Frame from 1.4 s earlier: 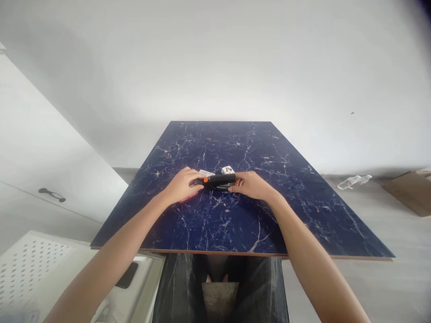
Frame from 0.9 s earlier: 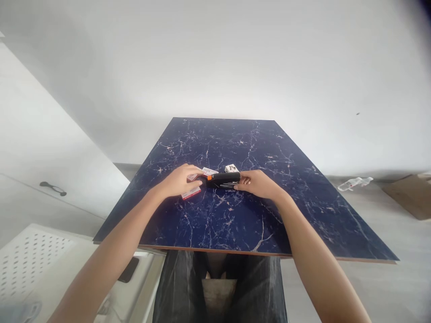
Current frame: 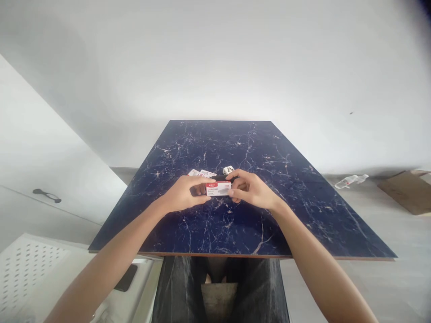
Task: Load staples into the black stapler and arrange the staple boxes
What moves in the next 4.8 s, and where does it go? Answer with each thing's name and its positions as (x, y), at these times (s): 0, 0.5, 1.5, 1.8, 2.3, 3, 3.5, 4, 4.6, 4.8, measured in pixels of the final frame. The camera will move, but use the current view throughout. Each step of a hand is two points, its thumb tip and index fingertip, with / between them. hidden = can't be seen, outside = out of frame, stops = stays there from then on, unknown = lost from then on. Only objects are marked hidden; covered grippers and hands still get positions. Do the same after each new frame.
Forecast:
red and white staple box: (218, 188) (216, 189) (214, 174) (213, 176) (214, 169) (223, 176) (223, 179) (222, 178) (225, 183) (226, 203)
strip of metal staples: hidden hidden hidden hidden (238, 169) hidden hidden hidden (240, 177) (256, 163)
left hand: (210, 199)/(217, 182) (207, 189)/(214, 179) (211, 162)/(215, 166) (207, 171)/(210, 170) (204, 165)/(207, 161) (219, 184)/(220, 173) (218, 185)/(219, 175) (215, 181)/(218, 175) (218, 185)/(220, 178) (222, 200)/(225, 196)
right hand: (228, 193)/(227, 182) (224, 193)/(223, 188) (224, 187)/(226, 181) (225, 183)/(223, 182) (237, 168)/(236, 174) (232, 175)/(231, 174) (233, 177)/(238, 176) (237, 175)/(242, 176) (239, 177)/(240, 177) (256, 165)/(255, 162)

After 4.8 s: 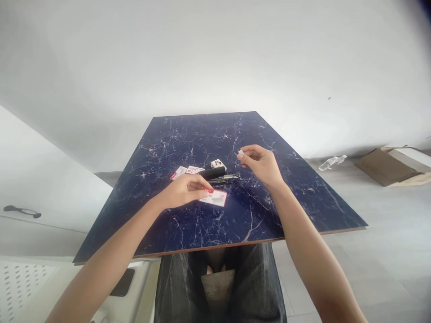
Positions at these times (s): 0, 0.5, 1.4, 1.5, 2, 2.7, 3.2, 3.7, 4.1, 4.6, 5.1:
red and white staple box: (213, 197) (213, 200) (213, 200) (213, 200) (213, 200) (213, 200) (213, 200) (213, 200) (212, 202) (216, 204) (204, 179)
red and white staple box: (178, 173) hidden hidden hidden hidden hidden hidden (181, 171) (183, 180) (186, 192) (186, 169)
strip of metal staples: (240, 155) (234, 168) (229, 173) (227, 175) (227, 177) (228, 177) hidden hidden hidden hidden hidden
left hand: (208, 195)/(212, 191) (201, 180)/(203, 181) (199, 173)/(202, 170) (198, 172)/(200, 170) (198, 173)/(202, 172) (200, 176)/(202, 172) (200, 184)/(203, 171) (188, 176)/(189, 166) (194, 179)/(199, 171) (185, 202)/(196, 187) (193, 173)/(191, 165)
right hand: (240, 156)/(239, 154) (236, 166)/(235, 165) (233, 172)/(232, 172) (231, 174)/(230, 175) (231, 177)/(230, 176) (234, 176)/(234, 174) (224, 193)/(227, 194) (231, 186)/(234, 189) (218, 206)/(214, 205) (215, 211)/(219, 208) (201, 186)/(203, 178)

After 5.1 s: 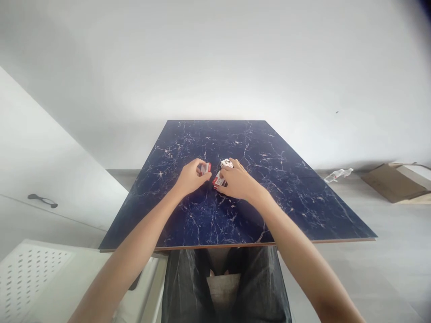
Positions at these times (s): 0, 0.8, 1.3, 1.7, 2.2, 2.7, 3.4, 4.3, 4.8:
black stapler with orange button: (233, 179) (233, 179) (236, 179) (237, 180) (237, 180) (237, 180) (237, 179) (243, 179) (304, 166)
red and white staple box: (204, 169) (221, 181) (224, 181) (226, 183) (225, 182) (226, 182) (225, 181) (230, 180) (294, 165)
small white box with black print: (227, 164) (224, 166) (225, 167) (226, 167) (226, 168) (225, 167) (225, 168) (230, 166) (287, 154)
left hand: (210, 173)/(208, 166) (224, 192)/(227, 178) (219, 183)/(223, 173) (229, 193)/(228, 165) (229, 195)/(227, 166) (224, 194)/(227, 165) (227, 194)/(228, 173) (234, 192)/(233, 172) (300, 175)/(296, 162)
right hand: (217, 186)/(219, 179) (220, 166)/(223, 167) (235, 155)/(238, 156) (237, 174)/(237, 168) (236, 175)/(241, 181) (237, 175)/(240, 181) (236, 175)/(240, 182) (243, 174)/(245, 180) (299, 158)/(299, 158)

